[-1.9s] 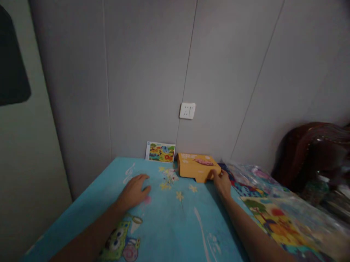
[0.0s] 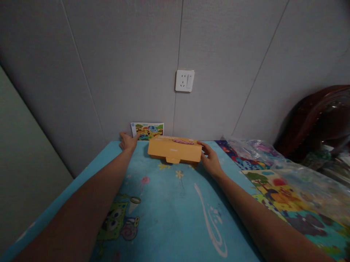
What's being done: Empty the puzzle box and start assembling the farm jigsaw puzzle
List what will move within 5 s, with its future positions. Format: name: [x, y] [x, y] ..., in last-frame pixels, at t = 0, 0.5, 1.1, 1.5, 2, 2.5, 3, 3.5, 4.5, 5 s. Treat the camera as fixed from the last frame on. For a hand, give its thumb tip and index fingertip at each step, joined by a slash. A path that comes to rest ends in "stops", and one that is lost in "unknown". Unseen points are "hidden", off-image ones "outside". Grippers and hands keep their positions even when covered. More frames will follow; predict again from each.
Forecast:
puzzle picture booklet: [148, 131] [139, 131] [146, 148] [162, 156] [143, 170] hidden hidden hidden hidden hidden
left hand: [139, 134]/[125, 132] [132, 136]/[129, 134] [140, 167]/[138, 166] [145, 170]/[143, 169] [160, 163]/[165, 152] [168, 172]/[165, 152] [161, 170]/[163, 149] [160, 166]/[160, 148] [163, 172]/[166, 169] [163, 171]/[167, 162]
right hand: [198, 151]/[197, 143] [203, 151]/[198, 145] [178, 158]/[174, 151] [181, 158]/[181, 154] [160, 179]/[165, 156] [164, 195]/[161, 156] [171, 186]/[164, 156] [164, 198]/[162, 159] [165, 193]/[165, 157] [166, 191]/[164, 156]

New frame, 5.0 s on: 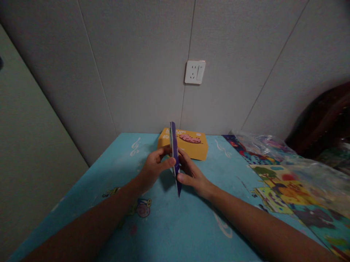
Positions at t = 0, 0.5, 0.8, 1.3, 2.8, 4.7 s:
puzzle picture booklet: [175, 156] [176, 155] [177, 154] [173, 148] [171, 164] [146, 123]
left hand: [174, 160]/[177, 152] [169, 154]/[176, 150] [165, 150]/[173, 147] [157, 143]/[159, 144] [165, 153]/[160, 150] [154, 144]/[153, 140]

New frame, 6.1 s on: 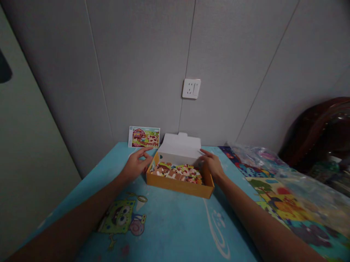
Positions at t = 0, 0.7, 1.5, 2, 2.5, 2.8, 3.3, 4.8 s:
yellow puzzle box: [180, 172] [181, 166] [174, 154] [177, 155] [178, 154] [178, 153] stops
pile of jigsaw pieces: [178, 173] [177, 171] [170, 168] stops
left hand: [152, 158]/[153, 148] [159, 168]/[163, 153] [158, 162]/[156, 149] [159, 166]/[159, 155] [156, 162]/[153, 146] [156, 160]/[162, 147] [155, 161]/[163, 148] [154, 161]/[158, 146]
right hand: [201, 156]/[198, 149] [203, 153]/[202, 145] [174, 174]/[187, 151] [177, 173]/[189, 152] [178, 171]/[184, 158] [177, 172]/[181, 162] [176, 175]/[176, 165] [182, 171]/[180, 158]

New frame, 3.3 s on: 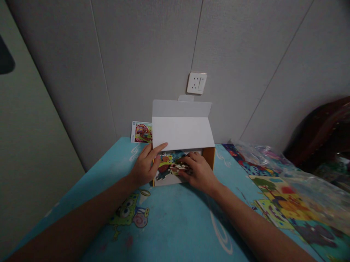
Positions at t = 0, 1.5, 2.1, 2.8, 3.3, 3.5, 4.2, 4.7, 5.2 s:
yellow puzzle box: [182, 148] [180, 147] [179, 146] [178, 145] [179, 145] [178, 145] [188, 141] [190, 144] [176, 126]
pile of jigsaw pieces: [174, 165] [175, 165] [179, 166] [175, 186] [177, 188] [177, 186] [178, 190] stops
left hand: [159, 156]/[167, 144] [157, 156]/[162, 141] [158, 155]/[161, 140] [159, 155]/[161, 139] [160, 157]/[162, 140] [160, 156]/[162, 141] [163, 161]/[171, 151] [157, 161]/[168, 157] [148, 152]/[156, 146]
right hand: [180, 171]/[179, 161] [185, 167]/[183, 154] [183, 173]/[182, 154] [170, 193]/[168, 175] [181, 169]/[181, 153] [179, 170]/[179, 151] [183, 172]/[175, 160] [183, 167]/[175, 164] [177, 171]/[176, 167]

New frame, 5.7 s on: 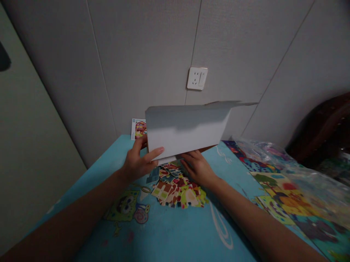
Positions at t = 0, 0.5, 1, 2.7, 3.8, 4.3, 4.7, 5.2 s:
yellow puzzle box: [185, 133] [189, 136] [186, 130] [171, 134] [182, 141] [183, 139] [194, 136] [215, 141]
right hand: [182, 161]/[178, 158] [182, 163]/[179, 162] [183, 161]/[179, 158] [190, 154]/[187, 151] [192, 154]/[193, 161] [193, 156]/[189, 146] [195, 147]/[196, 145] [211, 144]/[214, 144]

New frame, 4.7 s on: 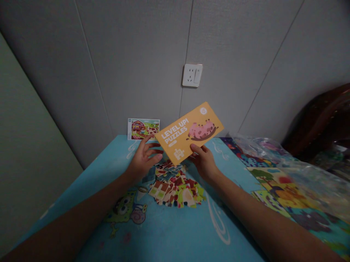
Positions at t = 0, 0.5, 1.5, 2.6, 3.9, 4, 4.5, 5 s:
yellow puzzle box: [189, 133] [212, 138] [210, 141] stops
left hand: [161, 155]/[154, 137] [156, 152]/[152, 141] [167, 183]/[169, 162] [169, 175]/[170, 163] [163, 164]/[168, 159] [162, 161]/[167, 159] [162, 159]/[163, 161] [156, 152]/[155, 153]
right hand: [192, 145]/[193, 143] [208, 142]/[211, 142] [182, 170]/[170, 163] [175, 172]/[172, 171] [174, 160]/[172, 161] [174, 159]/[173, 161] [178, 156]/[177, 158] [186, 149]/[188, 156]

